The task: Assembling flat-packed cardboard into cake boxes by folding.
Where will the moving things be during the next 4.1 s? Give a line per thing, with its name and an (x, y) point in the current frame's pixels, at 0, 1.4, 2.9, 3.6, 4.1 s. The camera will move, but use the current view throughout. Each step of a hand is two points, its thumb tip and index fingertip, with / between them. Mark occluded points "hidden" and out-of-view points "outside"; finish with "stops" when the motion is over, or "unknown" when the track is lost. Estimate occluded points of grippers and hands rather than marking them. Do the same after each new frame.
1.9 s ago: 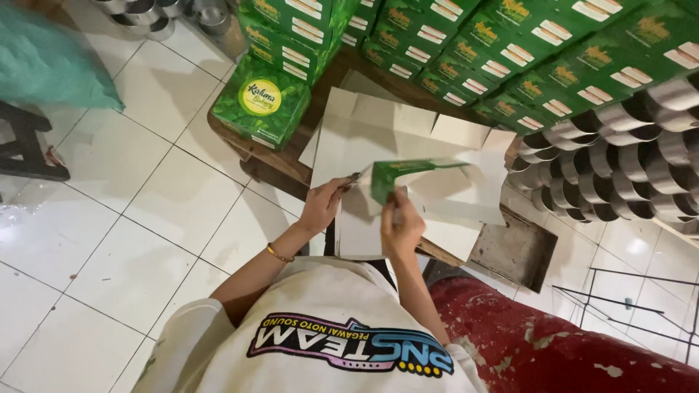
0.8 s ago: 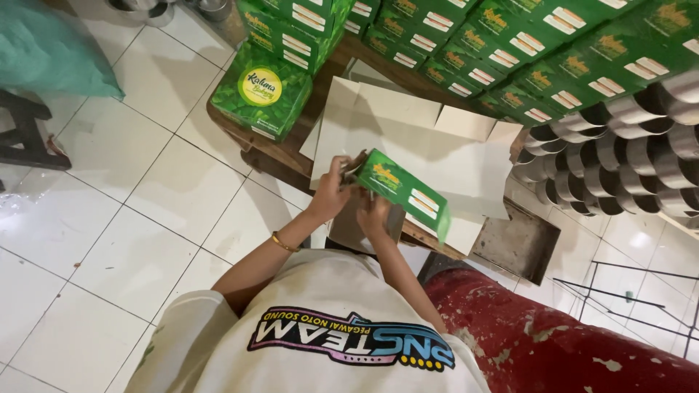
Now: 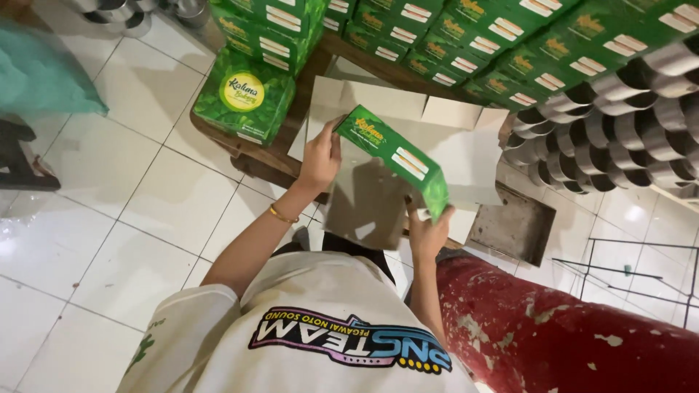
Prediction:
green Kaluna Bakery cake box: (380, 180) (372, 178) (359, 181) (361, 186) (210, 109)
left hand: (337, 135)/(341, 116) (389, 192)/(391, 178) (312, 156)/(334, 140) (333, 200)/(322, 183) (188, 122)/(171, 106)
right hand: (408, 205)/(434, 201) (412, 194)/(412, 186) (408, 183)/(392, 159) (387, 217)/(391, 200) (271, 168)/(277, 141)

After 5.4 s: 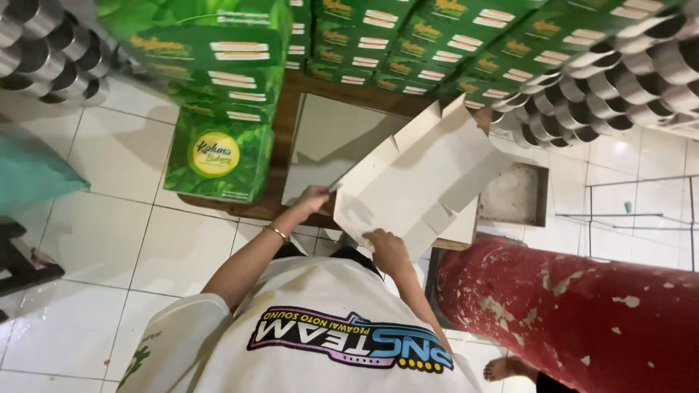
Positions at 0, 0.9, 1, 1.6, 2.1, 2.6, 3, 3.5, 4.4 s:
green Kaluna Bakery cake box: (421, 180) (458, 186) (460, 187) (459, 190) (447, 181) (438, 178) (438, 179) (428, 170) (428, 159)
left hand: (332, 193)/(336, 192) (384, 228)/(376, 228) (387, 225)/(379, 227) (384, 220)/(379, 219) (367, 203)/(359, 199) (355, 199)/(349, 195) (353, 197)/(349, 198) (349, 173)/(342, 158) (367, 222)/(380, 209)
right hand: (378, 251)/(363, 241) (391, 234)/(389, 233) (393, 234)/(394, 231) (392, 232)/(391, 226) (371, 217)/(368, 216) (354, 207)/(349, 204) (353, 200)/(352, 200) (406, 241)/(410, 249) (382, 225)/(378, 226)

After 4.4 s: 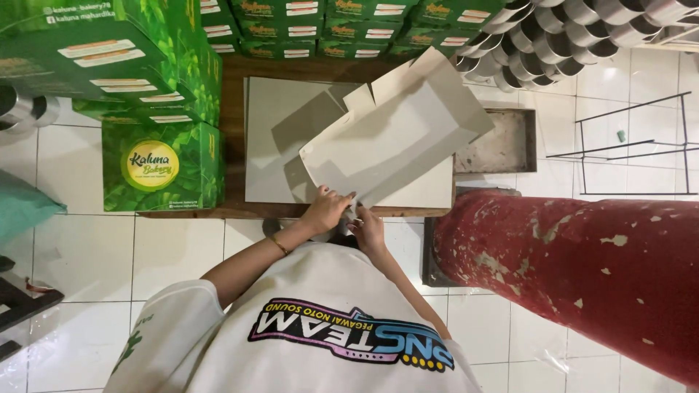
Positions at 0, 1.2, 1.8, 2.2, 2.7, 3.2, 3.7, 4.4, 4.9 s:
green Kaluna Bakery cake box: (393, 133) (390, 133) (388, 131) (386, 132) (383, 131) (382, 145) (379, 149) (353, 151) (352, 160)
left hand: (342, 206)/(353, 192) (341, 207)/(356, 193) (339, 214)/(352, 197) (342, 210)/(355, 199) (343, 203)/(348, 192) (346, 224)/(338, 222) (380, 169)/(385, 163) (368, 198)/(377, 195) (369, 205)/(378, 200)
right hand: (359, 207)/(355, 209) (364, 205)/(358, 208) (355, 211)/(348, 204) (353, 211)/(347, 210) (357, 205)/(350, 201) (371, 186)/(404, 180) (381, 200)/(382, 202) (384, 194)/(383, 204) (385, 194)/(382, 195)

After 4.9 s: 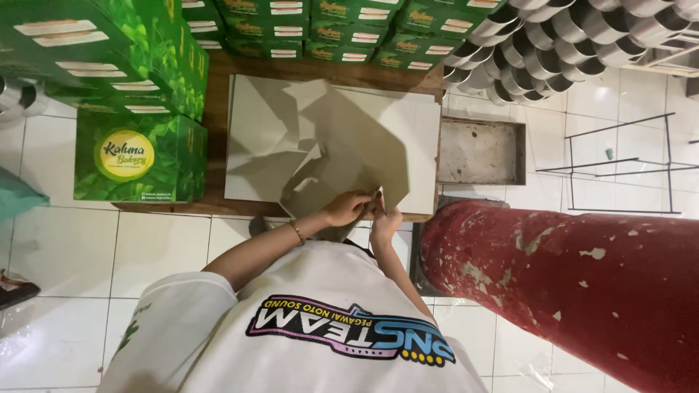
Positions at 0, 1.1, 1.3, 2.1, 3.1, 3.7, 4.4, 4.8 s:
green Kaluna Bakery cake box: (347, 162) (355, 163) (354, 161) (388, 166) (370, 184) (360, 181) (355, 167) (341, 159)
left hand: (363, 207)/(372, 202) (364, 206)/(369, 197) (358, 194)/(362, 205) (332, 187)/(332, 152) (321, 171)/(310, 175) (317, 172)/(309, 168) (300, 168)/(294, 170) (292, 172)/(288, 168)
right hand: (378, 196)/(375, 197) (376, 199)/(371, 200) (365, 204)/(365, 196) (369, 212)/(375, 205) (335, 176)/(334, 173) (325, 175)/(323, 172) (315, 168)/(311, 172) (302, 165)/(299, 171)

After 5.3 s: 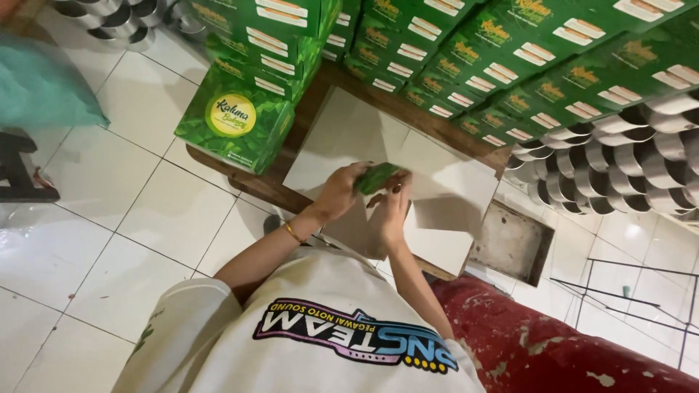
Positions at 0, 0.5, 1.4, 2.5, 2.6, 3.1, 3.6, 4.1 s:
green Kaluna Bakery cake box: (388, 200) (399, 199) (407, 217) (410, 207) (410, 206) (405, 210) (408, 207) (392, 209)
left hand: (360, 185)/(364, 164) (364, 178)/(365, 170) (386, 190)/(384, 182) (394, 204)/(384, 162) (394, 199)/(378, 158) (373, 188)/(381, 151) (380, 184)/(388, 151) (361, 180)/(376, 156)
right hand: (396, 184)/(396, 170) (394, 204)/(392, 195) (389, 207)/(396, 198) (382, 188)/(386, 177) (383, 192)/(388, 180) (384, 187)/(389, 178) (386, 185)/(387, 177) (384, 191)/(386, 183)

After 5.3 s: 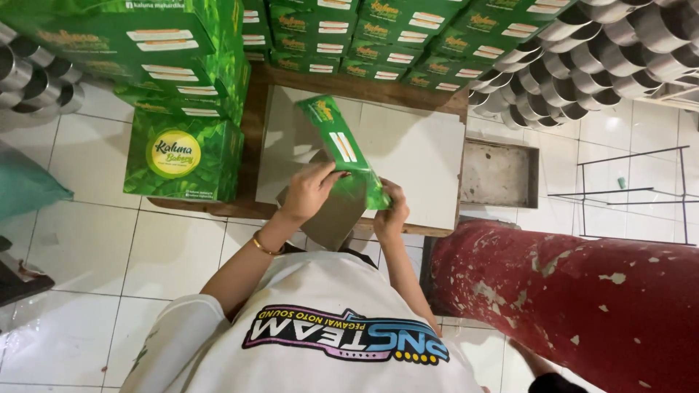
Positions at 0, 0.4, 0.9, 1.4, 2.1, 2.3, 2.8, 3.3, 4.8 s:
green Kaluna Bakery cake box: (341, 175) (341, 175) (348, 181) (336, 190) (325, 184) (323, 185) (318, 187) (344, 183) (211, 195)
left hand: (338, 173)/(336, 164) (348, 194)/(357, 187) (366, 198)/(368, 187) (377, 207)/(377, 190) (353, 195)/(358, 181) (360, 196)/(363, 190) (283, 198)/(264, 176) (287, 182)/(306, 157) (171, 218)/(146, 185)
right hand: (387, 203)/(387, 187) (384, 197)/(389, 194) (382, 206)/(386, 201) (389, 205)/(389, 205) (377, 208)/(374, 200) (375, 199)/(373, 194) (348, 200)/(370, 166) (382, 175)/(378, 151) (264, 254)/(259, 193)

